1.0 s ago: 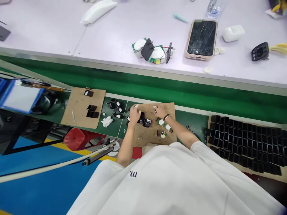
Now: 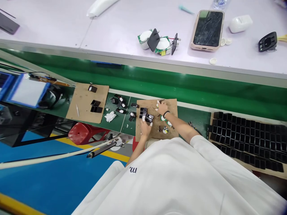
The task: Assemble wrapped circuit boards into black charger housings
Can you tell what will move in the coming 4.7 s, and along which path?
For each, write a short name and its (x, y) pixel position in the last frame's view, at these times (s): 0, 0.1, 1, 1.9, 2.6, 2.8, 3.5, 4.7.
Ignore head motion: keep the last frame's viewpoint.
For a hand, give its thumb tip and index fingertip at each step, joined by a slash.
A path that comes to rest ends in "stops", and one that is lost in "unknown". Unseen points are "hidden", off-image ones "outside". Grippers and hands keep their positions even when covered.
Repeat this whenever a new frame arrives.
black charger housing: (149, 119) (149, 119) (152, 124) (136, 185) (134, 192) (134, 188) (137, 193) (141, 185)
wrapped circuit board with plug cap: (159, 104) (160, 105) (174, 122) (153, 200) (147, 197) (147, 190) (149, 187) (149, 184)
left hand: (151, 123)/(144, 115) (151, 123)/(144, 116) (156, 125)/(151, 117) (153, 175)/(144, 156) (152, 176)/(145, 164) (153, 174)/(145, 164) (154, 184)/(145, 164) (153, 175)/(146, 159)

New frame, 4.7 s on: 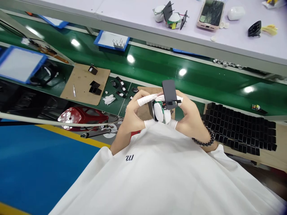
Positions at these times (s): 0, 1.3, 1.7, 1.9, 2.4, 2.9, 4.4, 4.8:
black charger housing: (154, 110) (160, 119) (160, 107) (161, 105) (175, 96) (173, 95) (158, 108) (148, 95)
wrapped circuit board with plug cap: (160, 112) (160, 113) (165, 104) (164, 101) hidden hidden hidden hidden
left hand: (159, 120)/(158, 96) (155, 126)/(164, 113) unknown
right hand: (156, 119)/(152, 103) (171, 106)/(169, 96) (170, 104)/(170, 98) (166, 103)/(166, 100) (172, 95)/(172, 93) (171, 94)/(170, 93) (172, 103)/(172, 99) (172, 103)/(170, 99)

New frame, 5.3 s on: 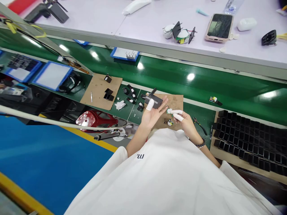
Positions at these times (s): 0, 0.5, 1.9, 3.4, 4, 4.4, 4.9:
black charger housing: (154, 101) (142, 115) hidden hidden hidden hidden hidden
black charger housing: (157, 108) (157, 108) (157, 108) (160, 107) (160, 105) (174, 110) (172, 117)
wrapped circuit board with plug cap: (213, 100) (213, 100) (179, 107) (189, 110) (191, 102) (194, 106) (187, 124)
left hand: (154, 98)/(161, 98) (144, 112)/(142, 112) (157, 113)/(158, 106) (165, 108)/(161, 102) (170, 110)/(159, 103) (179, 127)/(166, 110) (185, 136)/(171, 120)
right hand: (173, 115)/(170, 113) (177, 116)/(177, 117) (180, 113)/(178, 111) (187, 106)/(183, 107) (197, 103)/(184, 104) (200, 108)/(192, 105) (180, 135)/(197, 116)

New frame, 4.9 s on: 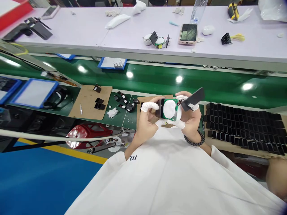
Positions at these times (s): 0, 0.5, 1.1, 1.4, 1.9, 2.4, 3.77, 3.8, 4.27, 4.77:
black charger housing: (160, 109) (161, 110) (163, 113) (162, 112) (163, 112) (163, 118) (171, 104) (171, 104) (169, 103) (163, 101)
wrapped circuit board with plug cap: (170, 110) (171, 112) (172, 114) (171, 114) (167, 112) (162, 115) hidden hidden hidden hidden
left hand: (172, 122)/(157, 110) (174, 125)/(164, 101) (174, 124)/(167, 102) (174, 125)/(164, 103) (171, 120)/(162, 101) (163, 126)/(162, 109) (154, 118)/(156, 115) (154, 118)/(156, 115) (156, 114)/(157, 112) (166, 105)/(161, 93)
right hand: (166, 120)/(177, 102) (169, 125)/(177, 105) (171, 126)/(177, 102) (168, 129)/(174, 107) (163, 124)/(167, 102) (168, 114)/(165, 106) (170, 103)/(170, 102) (169, 103)/(169, 102) (167, 104)/(167, 104) unknown

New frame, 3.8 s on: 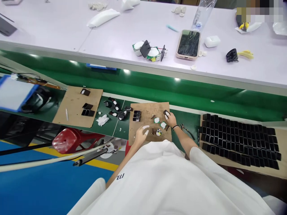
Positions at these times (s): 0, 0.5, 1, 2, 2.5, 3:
black charger housing: (167, 114) (164, 111) (156, 119) (135, 166) (127, 129) (127, 126)
left hand: (147, 131)/(149, 127) (149, 127)/(151, 124) (160, 124)/(154, 110) (138, 164)/(148, 139) (133, 126)/(129, 123) (130, 125)/(127, 123)

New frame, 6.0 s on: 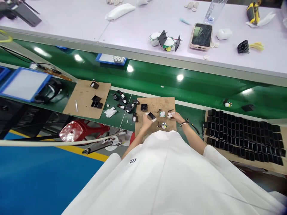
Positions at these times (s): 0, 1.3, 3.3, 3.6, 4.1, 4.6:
black charger housing: (152, 116) (161, 121) (159, 120) (159, 118) (161, 120) (159, 117)
wrapped circuit board with plug cap: (170, 115) (172, 128) (167, 128) (167, 122) (169, 125) (168, 123)
left hand: (154, 115)/(151, 112) (167, 125)/(157, 119) (163, 124)/(154, 115) (165, 124)/(155, 116) (166, 126)/(156, 119) (165, 125)/(155, 116)
right hand: (167, 112)/(168, 111) (163, 139)/(182, 121) (158, 138)/(176, 122) (160, 130)/(173, 115) (161, 135)/(175, 119) (161, 130)/(174, 116)

